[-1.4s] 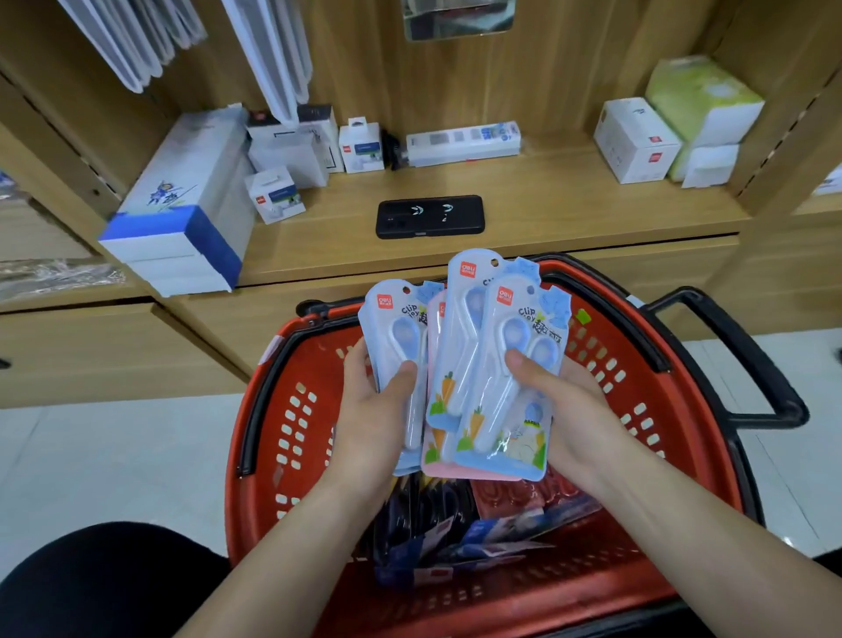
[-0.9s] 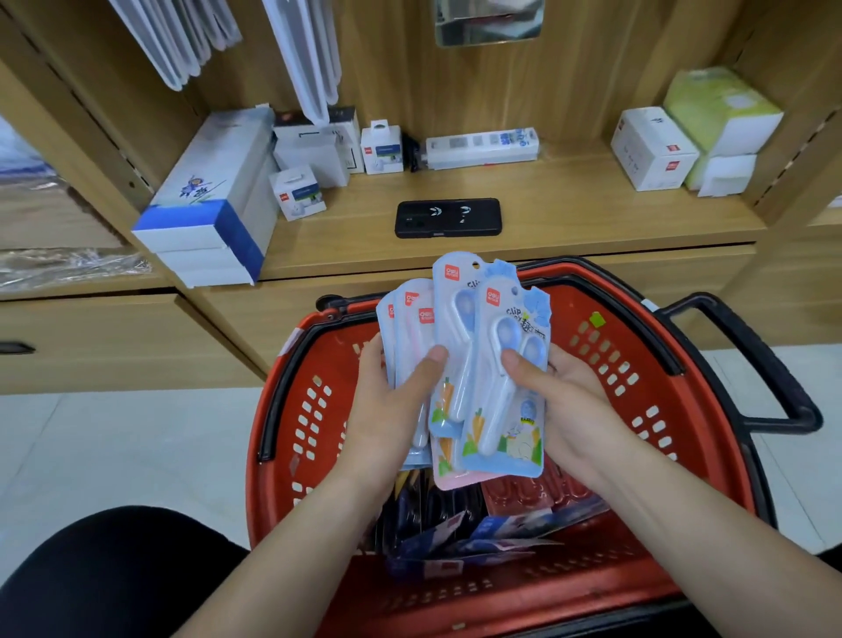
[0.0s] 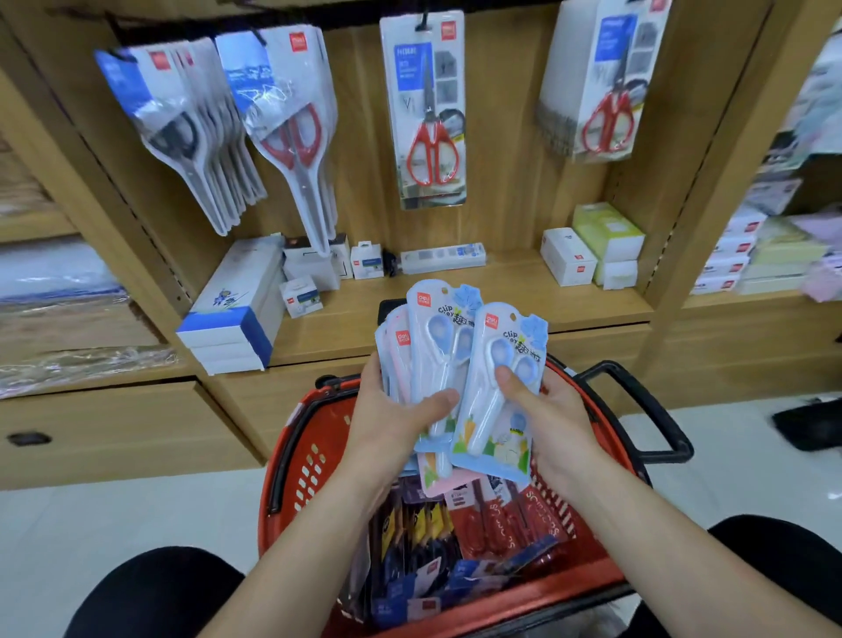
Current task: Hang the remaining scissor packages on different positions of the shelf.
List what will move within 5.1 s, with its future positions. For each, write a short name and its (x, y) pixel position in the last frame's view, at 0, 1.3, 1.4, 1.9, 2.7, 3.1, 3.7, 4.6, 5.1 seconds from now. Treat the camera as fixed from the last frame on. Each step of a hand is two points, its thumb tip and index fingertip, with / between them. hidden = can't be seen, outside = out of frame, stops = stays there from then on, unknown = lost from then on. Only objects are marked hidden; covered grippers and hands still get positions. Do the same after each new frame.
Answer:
blue children's scissors pack: (500, 391) outside outside outside outside hidden hidden hidden hidden
blue children's scissors pack: (441, 362) outside outside outside outside outside outside outside outside
pink children's scissors pack: (438, 460) outside outside outside outside outside outside outside outside
blue children's scissors pack: (400, 368) outside outside outside outside outside hidden hidden hidden
blue children's scissors pack: (383, 362) outside outside outside outside outside hidden hidden hidden
left hand: (457, 398)/(419, 351) outside outside outside outside outside outside outside outside
right hand: (496, 372)/(494, 362) outside outside outside outside outside outside outside outside

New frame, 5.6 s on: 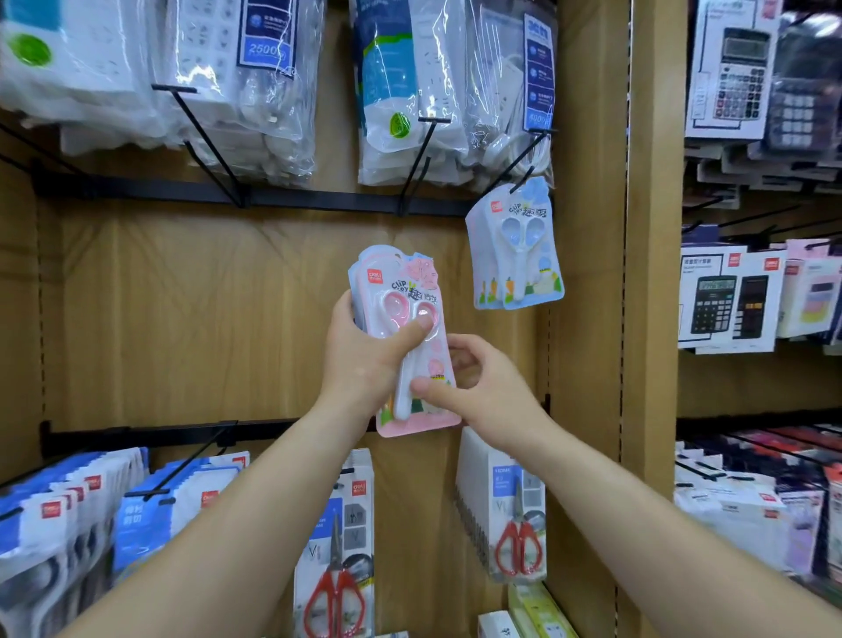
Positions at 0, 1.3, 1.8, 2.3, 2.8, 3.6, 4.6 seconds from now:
pink children's scissors pack: (408, 345) (533, 225) (525, 232) (527, 237) (527, 237) hidden hidden
blue children's scissors pack: hidden (399, 308) (388, 309) (401, 315) (481, 279) (525, 232) hidden
blue children's scissors pack: hidden hidden hidden hidden (406, 318) (389, 311) (512, 242)
left hand: (432, 320)/(396, 297) (416, 301)/(371, 263) (403, 301)/(358, 265) (421, 308)/(379, 276) (405, 298)/(380, 267) (387, 293)/(362, 260) (434, 305)/(410, 275)
right hand: (408, 385)/(427, 350) (549, 247)/(569, 206) (540, 247)/(556, 214) (427, 334)/(437, 312) (490, 305)/(509, 292) (542, 244)/(565, 214) (511, 279)/(553, 229)

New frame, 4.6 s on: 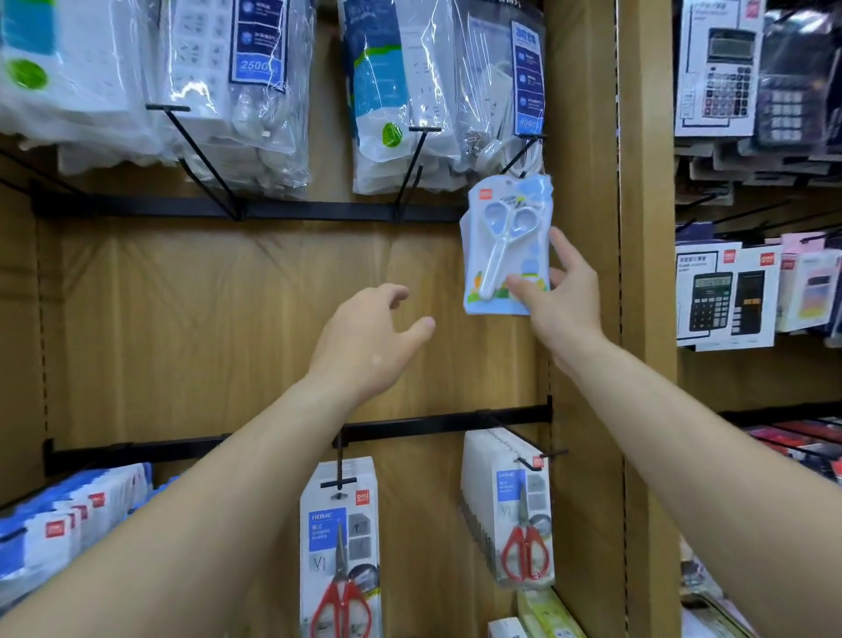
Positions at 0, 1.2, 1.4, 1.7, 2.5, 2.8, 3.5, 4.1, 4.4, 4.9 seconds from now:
blue children's scissors pack: (507, 246) (511, 245) (523, 251) (523, 251) hidden hidden hidden hidden hidden hidden
left hand: (430, 312)/(406, 283) (410, 325)/(396, 298) (399, 390)/(386, 361) outside outside outside outside outside outside outside
right hand: (506, 283)/(546, 232) (494, 288)/(522, 263) (474, 358)/(488, 326) outside/(398, 634) outside outside outside outside outside outside

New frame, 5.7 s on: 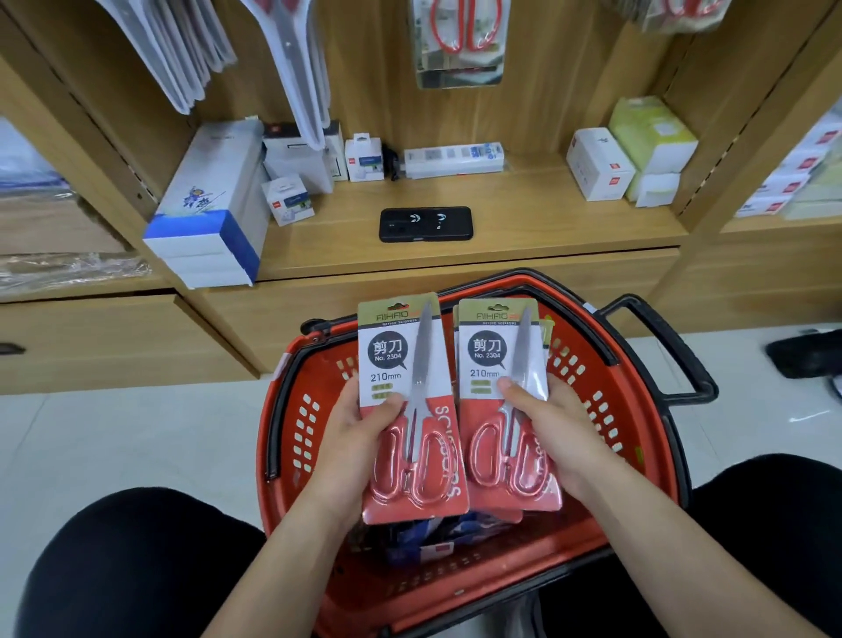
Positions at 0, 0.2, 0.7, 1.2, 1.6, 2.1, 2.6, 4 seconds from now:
red 210mm scissors pack: (409, 408) (407, 399) (411, 386) (424, 341) (434, 340) (442, 351) (464, 332) (471, 337)
stack of red 210mm scissors packs: (505, 405) (487, 401) (461, 397) (397, 396) (384, 381) (385, 396) (390, 385) (401, 394)
left hand: (402, 398)/(401, 374) (400, 388)/(399, 370) (400, 372)/(390, 343) (375, 337)/(380, 310) (383, 345)/(373, 314) (382, 349)/(382, 330) (385, 341)/(375, 319) (391, 362)/(376, 332)
right hand: (500, 378)/(497, 367) (477, 370)/(481, 356) (405, 380)/(411, 353) (434, 324)/(434, 312) (448, 326)/(444, 322) (452, 329)/(456, 317) (486, 322)/(476, 313) (468, 326)/(467, 312)

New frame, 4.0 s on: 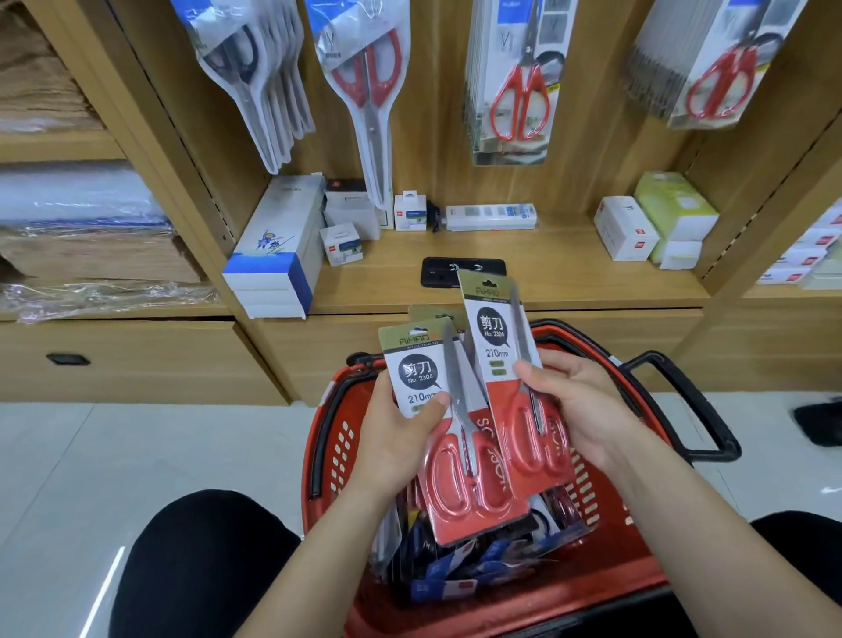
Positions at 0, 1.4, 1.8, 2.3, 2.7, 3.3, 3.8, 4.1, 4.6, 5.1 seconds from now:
red 210mm scissors pack: (514, 381) (556, 460) (566, 402) (536, 410) (537, 436) (536, 414) (522, 406) (519, 311) outside hidden
stack of red 210mm scissors packs: (450, 428) (448, 455) (433, 451) (437, 461) (440, 472) (430, 466) (404, 444) (360, 388) (279, 131) outside
white and blue pack of small red scissors: hidden (517, 401) (524, 410) (489, 425) (486, 455) (464, 439) (437, 416) (392, 357) (318, 82) outside
left hand: (441, 398)/(428, 371) (440, 423)/(423, 396) (428, 421)/(411, 396) (449, 430)/(415, 398) (445, 438)/(418, 403) (426, 424)/(404, 393) (402, 399)/(380, 363) (352, 346)/(320, 319) (242, 57)/(193, 31) outside
right hand: (513, 371)/(510, 358) (517, 418)/(504, 406) (534, 426)/(526, 405) (510, 443)/(507, 419) (511, 468)/(505, 446) (551, 384)/(509, 409) (526, 382)/(522, 381) (531, 330)/(526, 292) outside unknown

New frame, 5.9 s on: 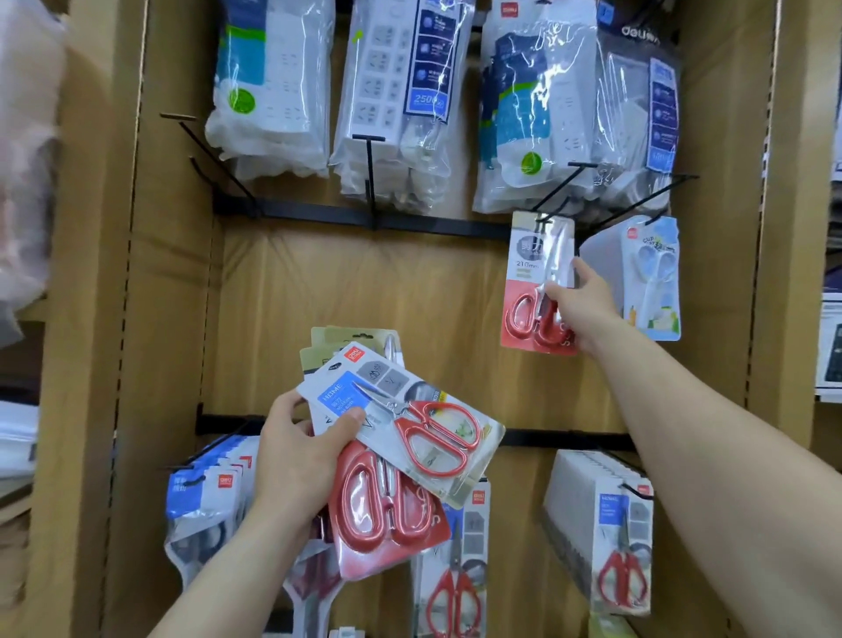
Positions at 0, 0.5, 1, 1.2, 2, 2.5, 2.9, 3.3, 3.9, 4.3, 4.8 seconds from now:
red 210mm scissors pack: (539, 283) (527, 356) stops
stack of red 210mm scissors packs: (372, 458) (396, 548) outside outside outside outside outside outside outside outside outside
white and blue pack of small red scissors: (401, 421) (413, 503) (473, 623) outside (472, 576) (456, 557) (455, 558) (455, 558) (455, 558) (449, 554) (478, 577)
left hand: (365, 409)/(331, 390) (383, 481)/(348, 454) outside/(343, 629) outside outside outside outside outside outside outside outside
right hand: (545, 285)/(552, 261) (435, 507)/(435, 485) outside/(483, 637) outside (479, 602)/(481, 582) (458, 584)/(458, 570) (470, 596)/(500, 582) outside (470, 622)/(506, 594) (450, 602)/(470, 608) (505, 609)/(498, 611)

